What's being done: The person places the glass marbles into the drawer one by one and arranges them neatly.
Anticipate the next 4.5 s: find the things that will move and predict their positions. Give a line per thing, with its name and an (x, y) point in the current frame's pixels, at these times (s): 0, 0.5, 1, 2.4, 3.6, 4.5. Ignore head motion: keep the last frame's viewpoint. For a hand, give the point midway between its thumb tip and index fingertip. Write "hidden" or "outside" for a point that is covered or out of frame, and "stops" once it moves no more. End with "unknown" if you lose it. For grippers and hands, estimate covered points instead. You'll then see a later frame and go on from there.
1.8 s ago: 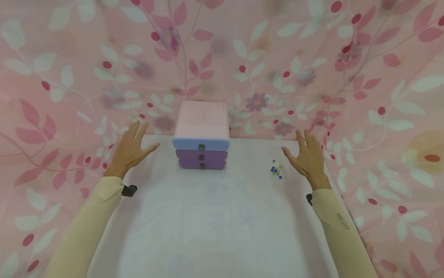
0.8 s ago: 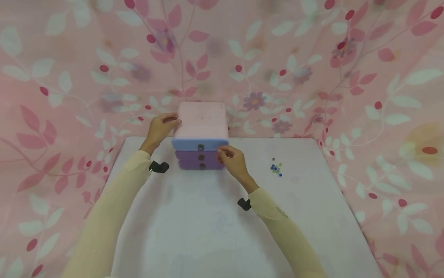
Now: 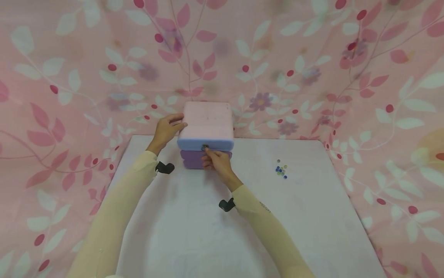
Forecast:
blue plastic drawer: (205, 144) (205, 144) (205, 146) (205, 158) stops
right hand: (202, 152) (201, 150) (203, 154) (204, 178) (224, 186) (284, 172)

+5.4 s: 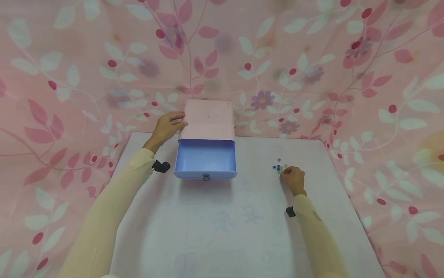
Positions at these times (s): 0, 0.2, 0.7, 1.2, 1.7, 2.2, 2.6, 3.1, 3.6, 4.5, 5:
blue glass marble: (283, 174) (284, 174) (282, 170) (267, 155) (246, 149) (223, 156) (216, 163) (214, 168) (213, 169) hidden hidden
right hand: (284, 175) (284, 175) (282, 168) (266, 153) (246, 146) (220, 155) (214, 163) (213, 169) (213, 170) (231, 150) (269, 155)

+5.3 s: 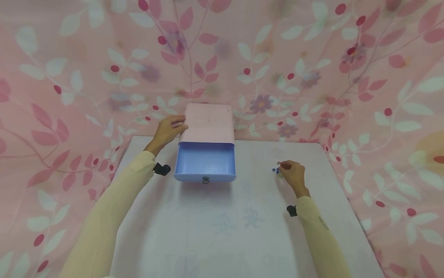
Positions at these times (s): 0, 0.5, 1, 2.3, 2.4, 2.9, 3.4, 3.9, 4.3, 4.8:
green glass marble: hidden hidden (281, 174) (277, 166) (275, 163) (263, 154) (246, 150) (227, 156) (218, 163) (215, 169)
right hand: (280, 166) (282, 174) (282, 176) (277, 164) (275, 162) (261, 153) (244, 149) (225, 156) (215, 163) (213, 169)

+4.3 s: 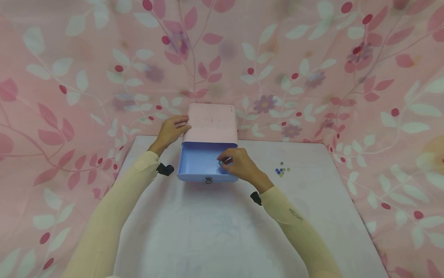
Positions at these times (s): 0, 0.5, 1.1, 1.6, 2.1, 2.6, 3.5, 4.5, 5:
green glass marble: (221, 163) (217, 169) (215, 171) (215, 172) (214, 172) hidden hidden hidden hidden
right hand: (218, 163) (215, 169) (214, 172) (214, 174) (214, 174) (228, 159) (277, 165) (281, 173) (281, 172)

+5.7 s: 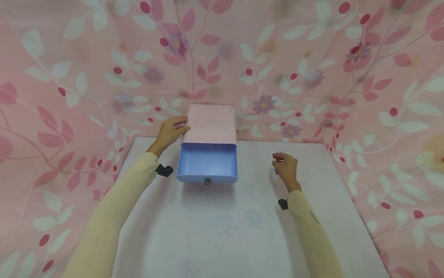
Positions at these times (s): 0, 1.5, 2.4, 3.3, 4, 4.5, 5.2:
pale clear glass marble: (274, 161) (225, 162) (220, 171) (219, 173) hidden hidden hidden
right hand: (273, 159) (223, 163) (220, 173) (219, 176) (227, 162) (261, 161) (283, 173)

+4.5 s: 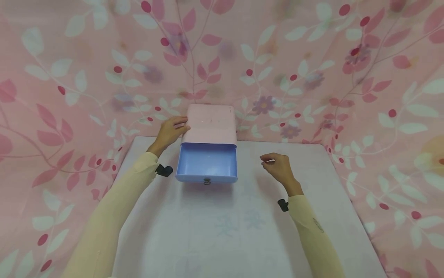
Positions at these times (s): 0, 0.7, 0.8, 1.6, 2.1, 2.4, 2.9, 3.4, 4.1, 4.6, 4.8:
yellow-green glass marble: hidden hidden hidden (284, 177) (282, 175) (277, 169) (263, 160) (246, 157) (227, 163) (222, 168) (221, 170)
right hand: (261, 161) (282, 174) (282, 175) (284, 179) (282, 174) (276, 168) (262, 159) (244, 155) (225, 163) (221, 170) (220, 172)

